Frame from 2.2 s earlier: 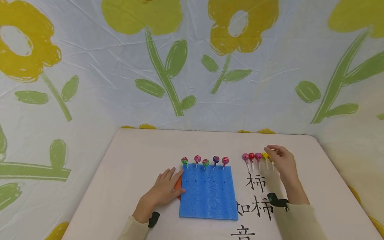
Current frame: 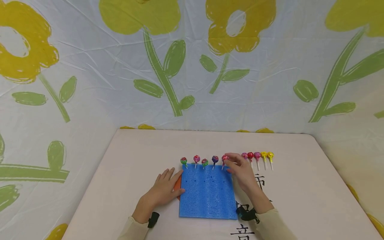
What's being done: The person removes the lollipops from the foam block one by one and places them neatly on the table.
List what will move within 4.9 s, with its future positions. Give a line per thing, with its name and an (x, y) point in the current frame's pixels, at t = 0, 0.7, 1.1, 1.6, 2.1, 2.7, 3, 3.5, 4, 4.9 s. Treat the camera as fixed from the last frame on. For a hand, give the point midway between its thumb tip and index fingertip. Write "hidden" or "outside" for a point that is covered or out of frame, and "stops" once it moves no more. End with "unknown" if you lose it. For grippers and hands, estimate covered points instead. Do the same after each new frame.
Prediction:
pink lollipop: (225, 159) (240, 156) (248, 161) (252, 169) (252, 172) stops
right hand: (232, 158) (248, 154) (258, 157) (259, 167) (258, 169) (258, 170) (259, 169) (259, 160) (241, 154) (222, 158)

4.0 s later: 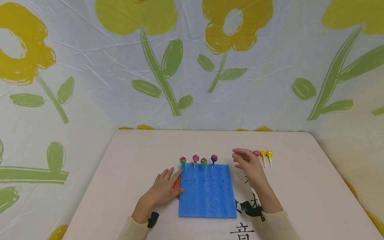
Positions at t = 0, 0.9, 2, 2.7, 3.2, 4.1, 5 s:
purple lollipop: (214, 159) (214, 159) (215, 157) (226, 156) (243, 156) (260, 167) (257, 171)
right hand: (240, 153) (221, 157) (223, 156) (234, 154) (252, 154) (267, 164) (264, 169)

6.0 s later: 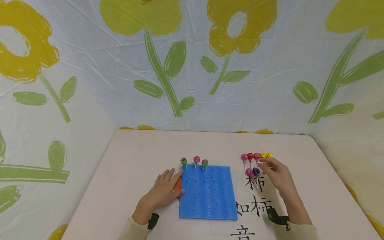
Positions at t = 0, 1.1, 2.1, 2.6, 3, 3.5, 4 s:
green and red lollipop: (205, 163) (205, 163) (205, 163) (206, 161) (217, 158) (250, 158) (266, 163)
right hand: (266, 161) (220, 155) (212, 162) (213, 160) (225, 156) (257, 156) (275, 159)

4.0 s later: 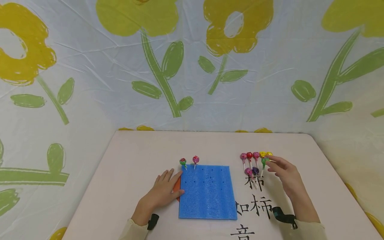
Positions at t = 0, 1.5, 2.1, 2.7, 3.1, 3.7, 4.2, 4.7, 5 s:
green and red lollipop: (265, 162) (263, 172) stops
right hand: (273, 158) (270, 168) (272, 159) (246, 150) (229, 149) (205, 156) (203, 158) (204, 157) (206, 155)

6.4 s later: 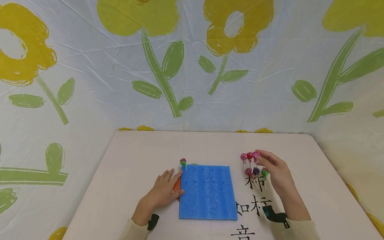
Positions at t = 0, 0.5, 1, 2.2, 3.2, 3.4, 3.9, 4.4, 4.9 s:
pink and white lollipop: (256, 156) (278, 167) (275, 172) (271, 174) stops
right hand: (264, 154) (284, 164) (280, 169) (281, 168) (232, 150) (224, 150) (206, 152) (192, 159) (189, 162)

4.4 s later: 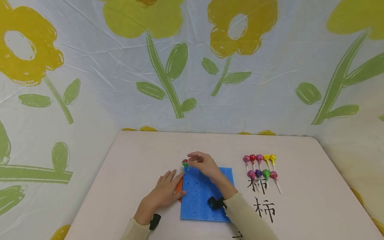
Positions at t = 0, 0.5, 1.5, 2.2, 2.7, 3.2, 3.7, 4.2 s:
green and red lollipop: (185, 163) (185, 163) (203, 161) (245, 162) (278, 166) (281, 174) stops
right hand: (194, 160) (192, 163) (210, 160) (253, 161) (285, 164) (288, 171) stops

